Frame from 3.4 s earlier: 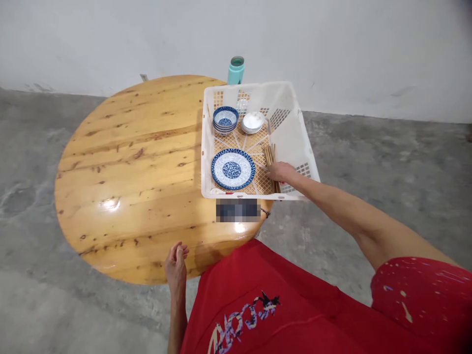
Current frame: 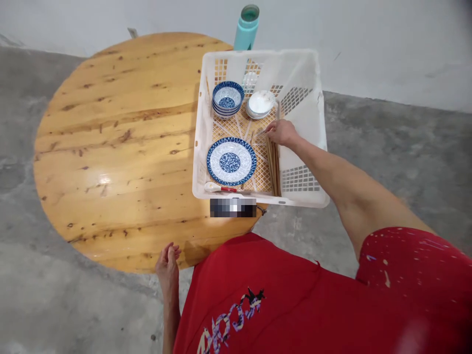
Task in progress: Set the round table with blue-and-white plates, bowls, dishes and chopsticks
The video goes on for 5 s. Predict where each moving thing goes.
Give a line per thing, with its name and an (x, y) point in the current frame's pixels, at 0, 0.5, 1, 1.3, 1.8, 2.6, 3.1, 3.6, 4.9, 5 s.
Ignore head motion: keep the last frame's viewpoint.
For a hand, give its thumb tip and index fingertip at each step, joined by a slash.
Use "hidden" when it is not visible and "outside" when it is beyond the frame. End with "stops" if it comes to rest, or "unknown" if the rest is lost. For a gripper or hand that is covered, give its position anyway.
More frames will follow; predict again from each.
left hand: (172, 246)/(174, 244) (174, 242)/(176, 242) (173, 236)/(174, 237) (173, 234)/(174, 235) (172, 236)/(174, 236) (172, 239)/(174, 238) (171, 237)/(174, 235) (171, 238)/(173, 237) (176, 236)/(178, 234) (176, 235)/(179, 234)
right hand: (269, 136)/(266, 135) (270, 128)/(269, 127) (273, 132)/(270, 130) (271, 134)/(266, 132) (270, 144)/(277, 144) (265, 163)/(273, 158) (264, 166)/(274, 156) (263, 157)/(274, 150) (267, 158)/(266, 152) (267, 156)/(267, 152)

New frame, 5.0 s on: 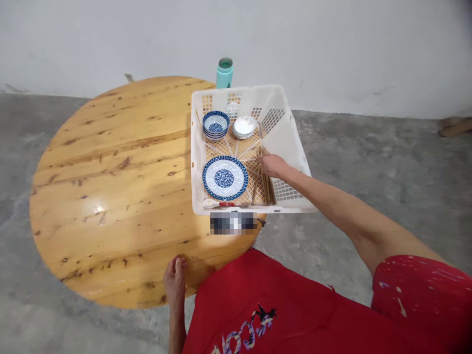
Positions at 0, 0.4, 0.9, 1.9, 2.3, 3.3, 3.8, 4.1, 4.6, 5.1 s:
left hand: (179, 258)/(181, 256) (179, 260)/(180, 259) (178, 260)/(181, 259) (178, 262)/(181, 260) (177, 262)/(179, 260) (181, 260)/(183, 258) (184, 252)/(187, 249) (185, 257)/(189, 254) (184, 257)/(187, 254) (203, 251)/(203, 251)
right hand: (258, 169)/(257, 166) (249, 181)/(252, 174) (256, 181)/(258, 177) (260, 158)/(256, 151) (263, 147)/(258, 142) (267, 152)/(261, 144) unknown

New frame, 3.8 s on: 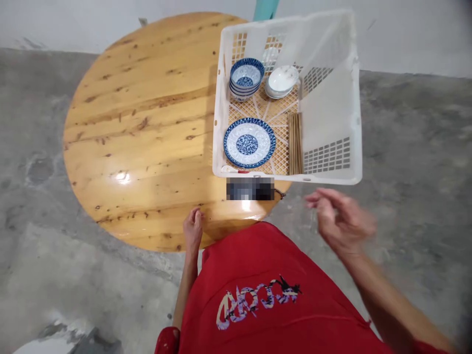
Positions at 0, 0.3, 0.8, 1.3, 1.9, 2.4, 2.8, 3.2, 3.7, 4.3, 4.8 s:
left hand: (198, 213)/(201, 211) (199, 217)/(202, 216) (198, 217)/(200, 216) (217, 214)/(216, 214) (205, 191)/(205, 179) (235, 191)/(232, 174) (232, 194)/(233, 175) (234, 190)/(232, 173) (230, 188)/(229, 172) (230, 183)/(227, 169) (232, 132)/(223, 120)

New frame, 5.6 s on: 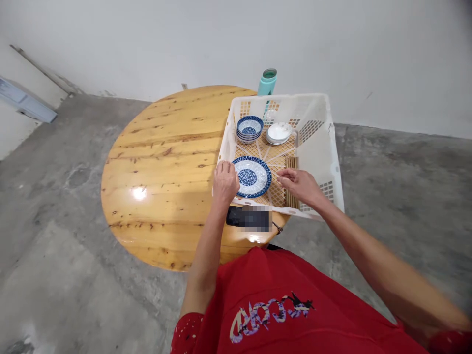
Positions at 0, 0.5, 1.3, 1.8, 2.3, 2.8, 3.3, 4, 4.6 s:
left hand: (235, 172)/(235, 168) (237, 175)/(236, 173) (239, 176)/(236, 175) (239, 177)/(237, 177) (240, 178)/(241, 177) (239, 175)/(238, 176) stops
right hand: (279, 180)/(275, 177) (274, 168)/(272, 164) (274, 171)/(270, 168) (278, 168)/(276, 163) (276, 167)/(274, 155) (274, 165)/(269, 150) (274, 165)/(273, 163) (271, 167)/(273, 164) (267, 166)/(275, 146)

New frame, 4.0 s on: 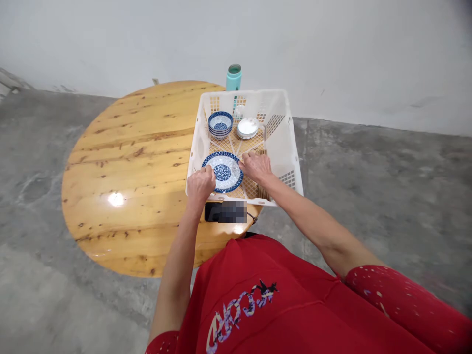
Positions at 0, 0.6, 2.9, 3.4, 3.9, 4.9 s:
blue-and-white patterned plate: (223, 172) (224, 172) (228, 171) (239, 155) (203, 220) (149, 307)
right hand: (241, 162)/(244, 159) (238, 162)/(243, 142) (245, 165)/(244, 166) unknown

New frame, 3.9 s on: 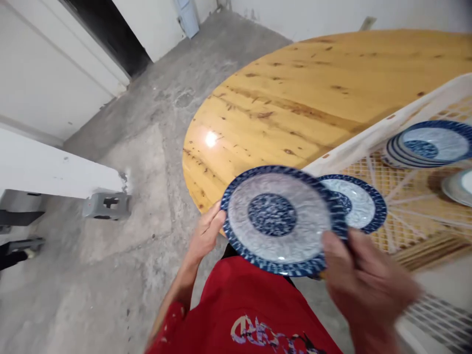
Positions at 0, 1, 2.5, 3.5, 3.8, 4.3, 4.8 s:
blue-and-white patterned plate: (279, 218) (186, 215) (217, 163) (221, 161) stops
left hand: (226, 212)/(236, 203) (172, 208)/(181, 207) (210, 152)/(208, 155) (214, 152)/(210, 153) (214, 152)/(211, 154) (211, 151)/(211, 156) (212, 151)/(208, 153)
right hand: (327, 234)/(326, 235) (194, 220)/(197, 225) (220, 175)/(218, 178) (226, 173)/(222, 177) (226, 174)/(222, 178) (225, 173)/(221, 177) (221, 173)/(218, 175)

